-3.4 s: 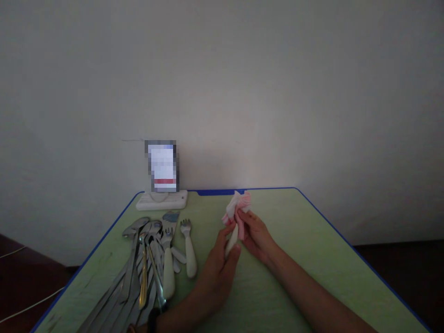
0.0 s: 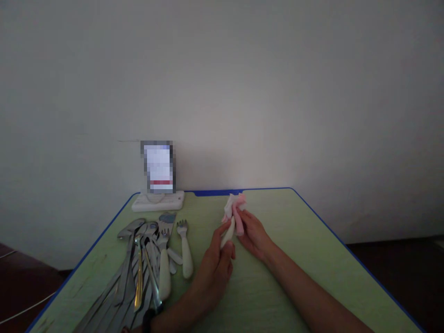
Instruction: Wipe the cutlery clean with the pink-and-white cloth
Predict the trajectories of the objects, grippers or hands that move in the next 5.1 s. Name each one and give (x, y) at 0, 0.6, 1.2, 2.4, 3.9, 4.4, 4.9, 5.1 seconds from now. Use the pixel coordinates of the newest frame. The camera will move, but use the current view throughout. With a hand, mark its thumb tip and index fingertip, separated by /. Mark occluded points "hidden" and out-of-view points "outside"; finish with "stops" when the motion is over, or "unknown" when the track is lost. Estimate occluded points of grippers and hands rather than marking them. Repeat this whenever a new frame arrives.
pink-and-white cloth: (234, 208) (235, 210) (236, 209) (237, 181) (233, 170) (231, 172) (232, 180) (223, 188)
white-handled fork: (230, 230) (229, 229) (228, 229) (220, 187) (223, 186) (219, 195) (233, 195) (225, 199)
left hand: (232, 238)/(230, 223) (227, 235)/(228, 229) (223, 232)/(226, 228) (221, 184)/(217, 194) (221, 189)/(220, 208) (220, 204)/(215, 222) (212, 187)/(208, 199) (210, 177)/(209, 182)
right hand: (236, 208)/(233, 208) (237, 207)/(233, 207) (239, 205)/(235, 206) (234, 182)/(234, 181) (238, 163)/(233, 171) (233, 169)/(228, 179) (231, 175)/(231, 188) (220, 186)/(219, 195)

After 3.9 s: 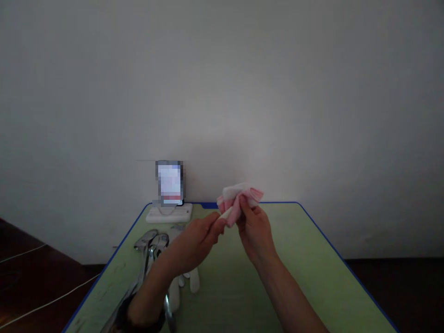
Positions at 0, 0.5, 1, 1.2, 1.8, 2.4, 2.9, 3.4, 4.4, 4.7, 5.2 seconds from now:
pink-and-white cloth: (236, 200) (234, 200) (235, 206) (226, 214) (222, 221) (226, 228) (228, 230) (238, 246) (240, 245) (237, 251) (242, 239)
white-handled fork: (226, 215) (223, 221) (235, 222) (228, 225) (222, 220) (223, 226) (225, 228) (233, 236) (230, 235) (232, 241) (225, 233)
left hand: (224, 220)/(223, 235) (223, 232)/(218, 248) (216, 212)/(213, 222) (215, 207)/(214, 209) (209, 206)/(205, 212) (216, 216)/(214, 229) (219, 218)/(217, 228) (222, 221)/(208, 241) (214, 215)/(196, 236) (230, 230)/(215, 251) (208, 214)/(192, 236)
right hand: (240, 194)/(236, 200) (236, 198)/(231, 205) (234, 203)/(234, 213) (224, 214)/(223, 221) (220, 222)/(220, 226) (228, 234)/(225, 234) (225, 231)/(222, 234) (239, 247)/(242, 250) (236, 248)/(244, 252) (228, 250)/(232, 256) (241, 247)/(247, 249)

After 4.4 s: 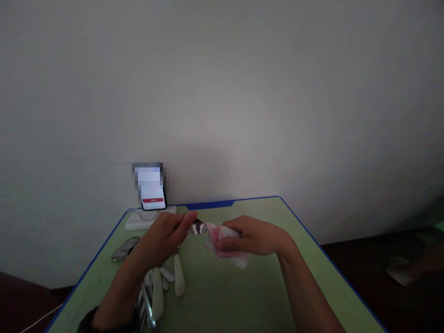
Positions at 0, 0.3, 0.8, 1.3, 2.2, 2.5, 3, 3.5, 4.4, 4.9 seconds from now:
pink-and-white cloth: (223, 240) (220, 248) (224, 235) (213, 235) (221, 239) (217, 240) (222, 234) (218, 228) (222, 224) (217, 231)
white-handled fork: (213, 232) (214, 238) (207, 230) (209, 231) (209, 230) (213, 234) (202, 223) (200, 210) (203, 209) (198, 211)
left hand: (195, 213)/(177, 237) (212, 227)/(198, 250) (189, 213)/(173, 237) (205, 218)/(196, 241) (193, 210)/(178, 235) (202, 214)/(189, 239) (183, 204)/(176, 225) (201, 214)/(201, 220) (204, 208)/(209, 207) (207, 216)/(209, 212)
right hand: (219, 244)/(227, 248) (210, 248)/(216, 253) (223, 242)/(230, 244) (208, 243)/(214, 240) (218, 241)/(225, 245) (213, 243)/(219, 248) (219, 235)/(221, 241) (217, 229)/(217, 238) (218, 227)/(220, 232) (216, 228)/(216, 241)

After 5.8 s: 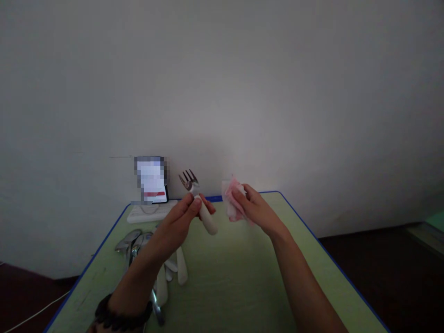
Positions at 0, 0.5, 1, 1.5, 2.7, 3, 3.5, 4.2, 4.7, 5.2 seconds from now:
pink-and-white cloth: (233, 199) (228, 189) (235, 184) (230, 182) (228, 180) (225, 180) (228, 188) (226, 184) (238, 183) (231, 186)
white-handled fork: (200, 203) (199, 211) (211, 205) (211, 207) (211, 206) (213, 206) (217, 211) (219, 202) (224, 203) (221, 211)
left hand: (202, 199)/(209, 208) (205, 200)/(211, 212) (211, 204)/(216, 217) (213, 207)/(216, 223) (213, 204)/(211, 226) (217, 207)/(213, 230) (221, 215)/(217, 234) (218, 213)/(215, 226) (222, 214)/(219, 231) (226, 219)/(223, 234)
right hand: (232, 189)/(230, 194) (253, 181)/(235, 182) (249, 182)/(239, 173) (230, 189)/(228, 180) (243, 179)/(232, 174) (231, 188)/(227, 181) (224, 189)/(226, 189) (241, 178)/(232, 175) (255, 175)/(238, 167) (235, 183)/(235, 177)

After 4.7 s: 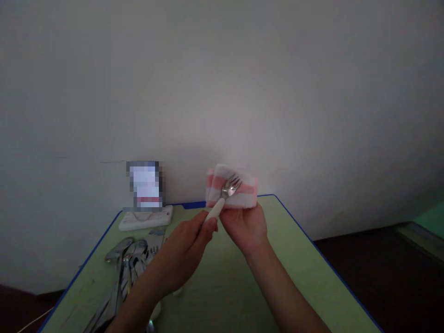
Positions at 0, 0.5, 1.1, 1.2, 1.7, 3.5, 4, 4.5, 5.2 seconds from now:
pink-and-white cloth: (232, 187) (225, 190) (231, 187) (237, 185) (240, 182) (228, 211) (228, 221) (227, 226) (220, 204)
white-handled fork: (218, 207) (215, 215) (212, 208) (217, 204) (220, 208) (199, 233) (200, 233) (194, 233) (192, 227)
left hand: (216, 219)/(213, 236) (220, 224)/(218, 239) (211, 218)/(211, 212) (207, 218)/(211, 213) (207, 229)/(206, 242) (194, 240)/(176, 260) (193, 239)/(175, 258) (190, 234)/(172, 253) (187, 229)/(174, 249)
right hand: (248, 179)/(232, 171) (229, 187)/(229, 181) (235, 188)/(238, 182) (240, 185)/(243, 178) (243, 177)/(233, 171) (223, 221)/(220, 217) (218, 227)/(217, 226) (223, 232)/(219, 229) (227, 204)/(217, 190)

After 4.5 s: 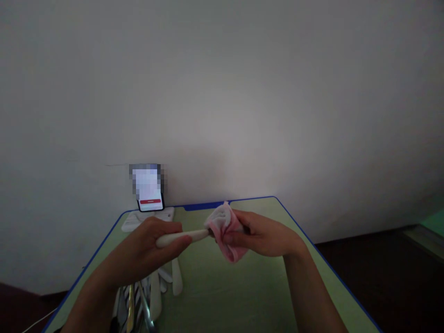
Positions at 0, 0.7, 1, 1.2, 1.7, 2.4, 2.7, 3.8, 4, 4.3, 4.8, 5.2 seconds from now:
pink-and-white cloth: (228, 229) (220, 208) (215, 227) (217, 235) (225, 217) (222, 199) (225, 198) (226, 198) (226, 198) (229, 194) (234, 195) (217, 194)
white-handled fork: (195, 236) (193, 230) (186, 232) (192, 237) (195, 227) (198, 218) (200, 218) (200, 219) (200, 219) (206, 222) (202, 206) (211, 214)
left hand: (191, 237)/(173, 256) (188, 232)/(175, 252) (188, 230)/(174, 251) (192, 234)/(173, 255) (190, 230)/(174, 251) (196, 223)/(182, 243) (198, 225)/(185, 243) (199, 226)/(182, 245) (198, 226)/(180, 246) (206, 230)/(194, 253) (201, 217)/(192, 239) (214, 222)/(212, 240)
right hand: (224, 236)/(219, 232) (227, 207)/(218, 193) (219, 223)/(210, 211) (216, 235)/(214, 221) (226, 212)/(219, 204) (223, 195)/(219, 192) (225, 195)/(223, 189) (226, 194)/(223, 190) (225, 194)/(223, 192) (234, 187)/(228, 188) (244, 184)/(233, 179) (226, 189)/(212, 187)

